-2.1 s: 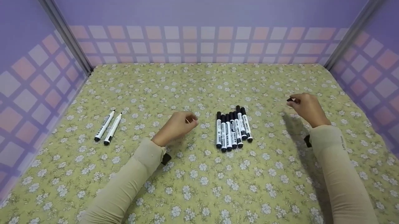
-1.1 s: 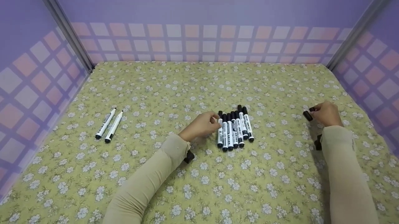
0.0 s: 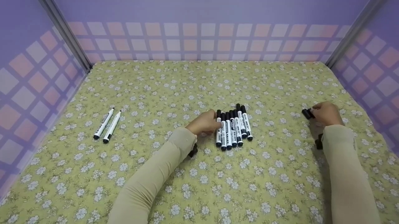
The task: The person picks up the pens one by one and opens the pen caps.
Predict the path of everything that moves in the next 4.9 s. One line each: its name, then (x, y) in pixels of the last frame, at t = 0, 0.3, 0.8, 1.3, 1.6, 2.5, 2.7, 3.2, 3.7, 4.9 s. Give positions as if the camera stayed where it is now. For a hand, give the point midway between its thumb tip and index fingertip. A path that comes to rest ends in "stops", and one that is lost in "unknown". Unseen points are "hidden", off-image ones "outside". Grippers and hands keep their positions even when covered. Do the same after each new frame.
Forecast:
white marker pen: (219, 130) (218, 130) (217, 130) (216, 130) (216, 129) (214, 113) (214, 110) (215, 110) (220, 113) (223, 117)
black marker cap: (219, 113) (218, 114) (218, 113) (219, 114) (219, 113) (224, 109) (226, 106) (227, 109) (231, 112) (228, 116)
left hand: (217, 121) (218, 122) (215, 122) (214, 123) (214, 122) (215, 111) (216, 108) (218, 108) (222, 110) (222, 114)
right hand: (308, 107) (307, 106) (308, 104) (307, 102) (306, 101) (290, 91) (281, 89) (249, 93) (226, 110) (225, 116)

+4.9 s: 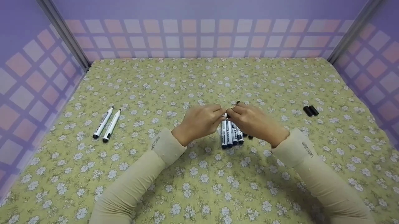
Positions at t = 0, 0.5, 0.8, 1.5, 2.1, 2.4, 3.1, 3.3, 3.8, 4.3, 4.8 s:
white marker pen: (223, 115) (223, 115) (222, 115) (220, 114) (211, 110) (202, 108) (178, 104) (170, 105) (152, 107) (139, 107) (124, 117)
left hand: (223, 113) (224, 113) (224, 113) (219, 113) (212, 109) (203, 106) (181, 102) (172, 101) (156, 105) (141, 105) (127, 109)

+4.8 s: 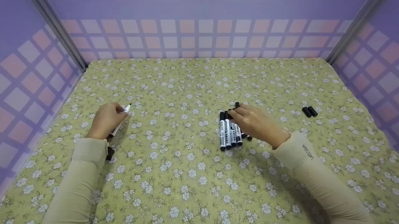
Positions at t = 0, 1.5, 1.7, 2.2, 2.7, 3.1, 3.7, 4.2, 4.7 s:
white marker pen: (122, 119) (113, 128) stops
black marker cap: (230, 113) (230, 114) (230, 114) (230, 114) (232, 113) (238, 110) (255, 101) (268, 99) (285, 96)
left hand: (125, 111) (114, 121) (114, 121) (113, 118) (122, 111) (137, 109) (166, 110) (186, 114) (203, 116)
right hand: (227, 115) (226, 116) (226, 117) (227, 116) (229, 115) (236, 111) (251, 100) (264, 98) (281, 95)

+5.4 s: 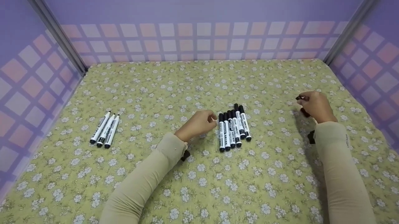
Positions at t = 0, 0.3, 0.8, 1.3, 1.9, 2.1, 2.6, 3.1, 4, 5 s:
black marker cap: (299, 98) (309, 100) (316, 106) (316, 110) (317, 113) stops
white marker pen: (222, 134) (222, 134) (222, 134) (222, 134) (221, 134) (220, 134) (216, 134) (215, 133) (206, 125) (207, 114)
left hand: (215, 119) (217, 119) (218, 122) (220, 123) (221, 124) (220, 124) (214, 125) (212, 125) (214, 117) (212, 111)
right hand: (294, 97) (304, 99) (312, 106) (313, 109) (313, 108) (313, 107) (315, 103) (313, 96) (285, 86) (234, 103)

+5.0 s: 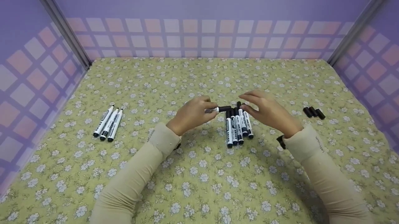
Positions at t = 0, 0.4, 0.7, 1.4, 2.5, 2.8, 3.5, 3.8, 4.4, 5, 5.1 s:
white marker pen: (211, 111) (212, 113) (214, 114) (216, 115) (214, 115) (213, 116) (213, 116) (212, 116) (206, 113) (194, 106) (191, 105)
left hand: (216, 108) (218, 110) (219, 111) (218, 113) (220, 112) (221, 112) (216, 115) (215, 115) (210, 111) (198, 104) (195, 102)
right hand: (238, 100) (224, 111) (222, 112) (222, 113) (222, 112) (222, 112) (226, 110) stops

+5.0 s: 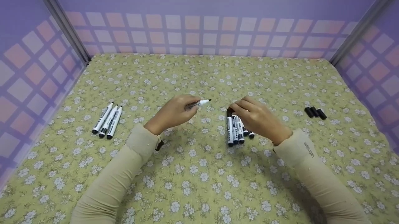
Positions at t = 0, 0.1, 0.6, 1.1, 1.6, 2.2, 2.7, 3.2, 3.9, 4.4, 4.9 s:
white marker pen: (195, 104) (192, 103) (177, 99) (153, 104) (136, 110) (129, 113) (126, 114) (122, 118) (121, 122) stops
left hand: (199, 102) (196, 100) (181, 95) (160, 94) (140, 97) (132, 101) (129, 103) (126, 106) (123, 115) stops

